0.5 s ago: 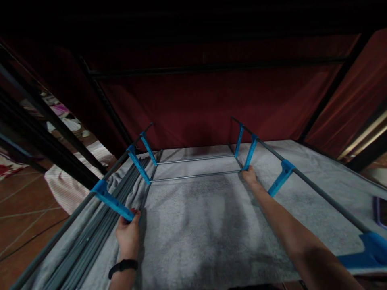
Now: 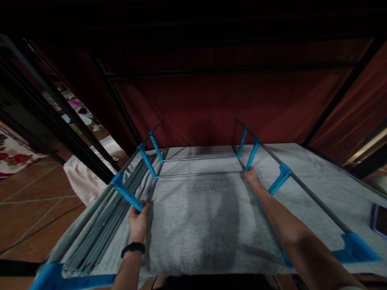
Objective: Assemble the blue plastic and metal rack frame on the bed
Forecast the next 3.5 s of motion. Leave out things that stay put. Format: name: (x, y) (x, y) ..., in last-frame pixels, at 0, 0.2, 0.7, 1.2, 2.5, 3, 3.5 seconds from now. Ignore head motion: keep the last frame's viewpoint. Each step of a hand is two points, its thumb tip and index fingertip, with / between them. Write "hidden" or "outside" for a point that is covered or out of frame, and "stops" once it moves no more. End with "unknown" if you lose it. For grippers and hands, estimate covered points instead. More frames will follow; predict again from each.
blue plastic and metal rack frame: (201, 174) (201, 175) (203, 173) (204, 192) (203, 204) (203, 203) (200, 206)
left hand: (149, 204)/(146, 203) (148, 205)/(146, 204) (149, 205)/(147, 206) (136, 243)/(134, 241) unknown
right hand: (245, 173)/(245, 169) (245, 173)/(244, 169) (248, 167)/(248, 166) (261, 185)/(259, 186) (271, 213)/(273, 206) (253, 191)/(257, 182) (255, 180)/(254, 175)

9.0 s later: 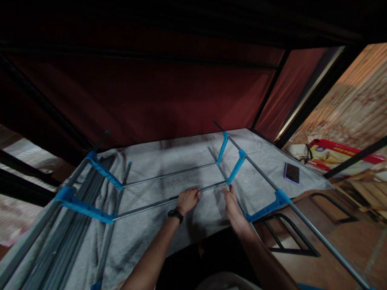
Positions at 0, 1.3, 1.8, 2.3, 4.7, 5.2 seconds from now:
left hand: (199, 194)/(200, 192) (206, 192)/(203, 193) (206, 191)/(203, 193) (206, 191)/(203, 194) (205, 169)/(204, 168) (149, 206)/(151, 201)

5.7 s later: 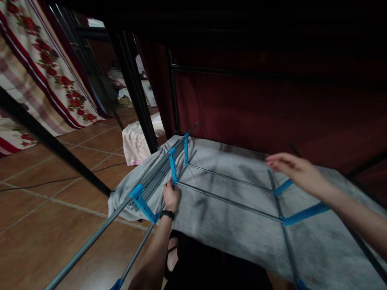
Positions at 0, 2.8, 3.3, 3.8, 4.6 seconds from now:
blue plastic and metal rack frame: (224, 200) (232, 205) (233, 206) (234, 204) (230, 200)
left hand: (175, 188)/(173, 182) (193, 169)/(190, 164) (191, 167)/(189, 165) unknown
right hand: (275, 163)/(267, 162) (214, 175)/(215, 176) (214, 175)/(214, 176) (218, 178)/(216, 173) (297, 235)/(305, 229)

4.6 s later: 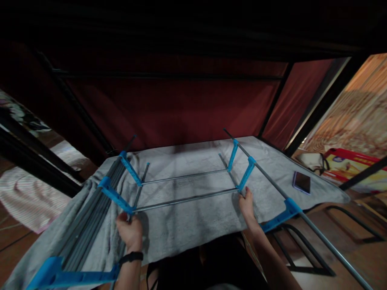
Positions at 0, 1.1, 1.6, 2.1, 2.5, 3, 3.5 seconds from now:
blue plastic and metal rack frame: (189, 200) (192, 194) stops
left hand: (135, 217)/(127, 215) (137, 208)/(137, 210) (137, 208)/(137, 211) unknown
right hand: (241, 196)/(244, 188) (236, 185)/(239, 185) (235, 184)/(240, 185) (237, 187)/(239, 186) (238, 188)/(239, 186) (236, 188)/(240, 186) (232, 193)/(240, 183)

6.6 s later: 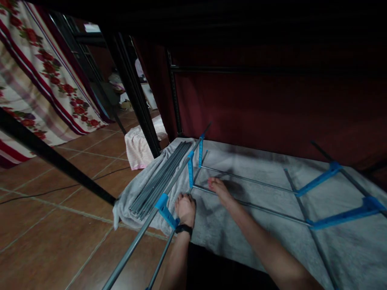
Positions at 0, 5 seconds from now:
left hand: (189, 197)/(188, 198) (197, 184)/(193, 185)
right hand: (208, 181)/(208, 181) (310, 218)/(312, 212)

